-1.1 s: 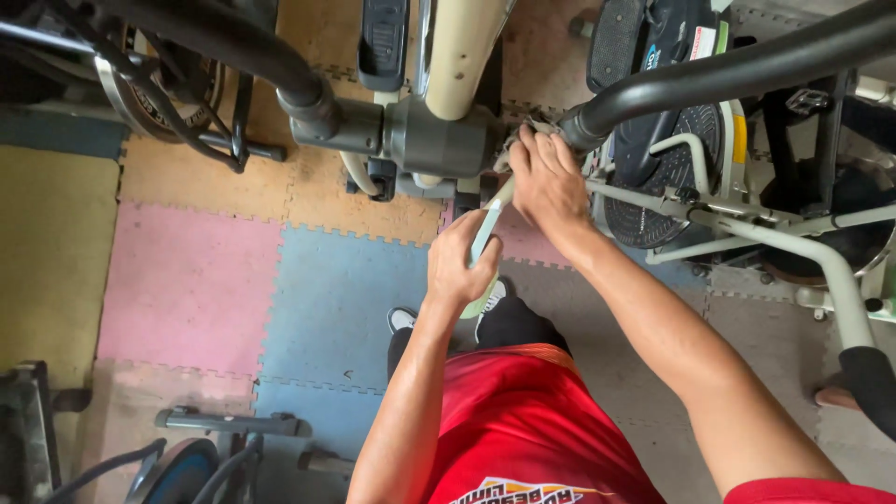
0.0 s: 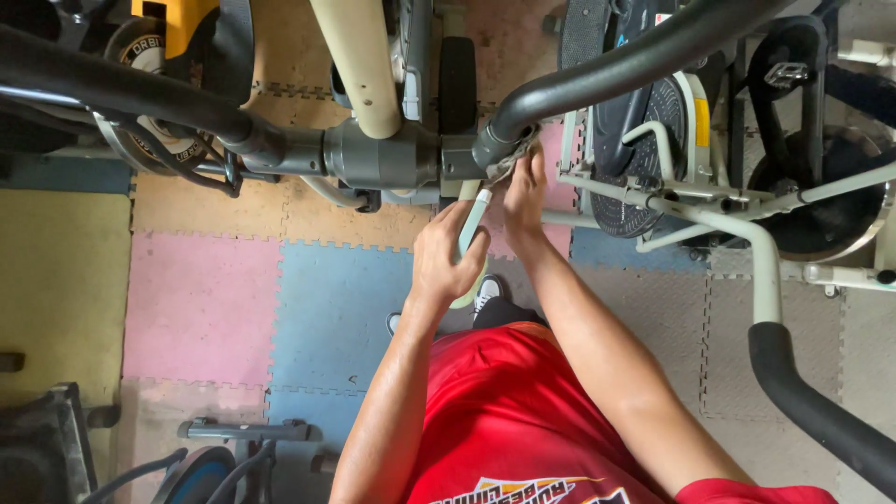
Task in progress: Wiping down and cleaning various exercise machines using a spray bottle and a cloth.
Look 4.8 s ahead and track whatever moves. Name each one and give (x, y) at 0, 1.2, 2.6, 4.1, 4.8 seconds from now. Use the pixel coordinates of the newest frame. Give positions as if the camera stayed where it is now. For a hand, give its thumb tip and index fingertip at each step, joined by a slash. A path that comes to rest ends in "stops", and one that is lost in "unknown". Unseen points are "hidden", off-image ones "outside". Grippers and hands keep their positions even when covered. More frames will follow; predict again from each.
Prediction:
pale green spray bottle: (472, 238) (463, 230) (485, 207) (559, 189) (497, 164)
gray-brown cleaning cloth: (514, 157) (553, 72) (674, 59) (670, 39) (529, 56)
left hand: (480, 231)/(477, 206) (476, 222)/(478, 196) (500, 209)/(510, 181) (578, 193)/(585, 168) (515, 154)/(515, 128)
right hand: (524, 154)/(517, 134) (529, 97)/(526, 72) (612, 105)/(610, 63) (667, 70)/(719, 16) (553, 70)/(545, 47)

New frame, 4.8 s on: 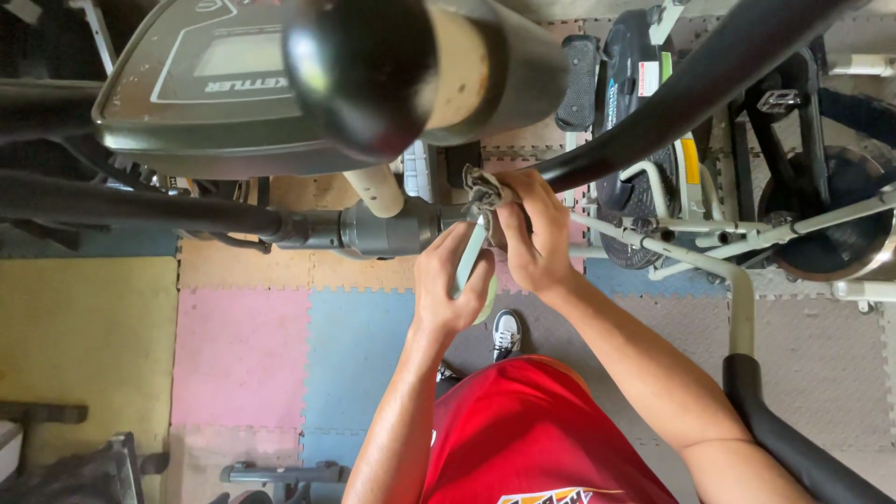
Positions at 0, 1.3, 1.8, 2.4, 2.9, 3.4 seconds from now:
pale green spray bottle: (473, 263) (439, 253) (402, 250) (400, 251) (444, 284) (520, 270)
gray-brown cleaning cloth: (487, 189) (437, 156) (453, 155) (471, 154) (570, 153) (606, 179)
left hand: (486, 255)/(485, 235) (447, 240)/(444, 215) (406, 238)/(400, 209) (407, 239)/(405, 210) (454, 277)/(464, 252) (532, 264)/(540, 237)
right hand: (505, 199)/(499, 180) (458, 173)/(448, 150) (404, 124)/(392, 104) (503, 178)/(485, 160) (556, 185)/(547, 170) (620, 198)/(617, 180)

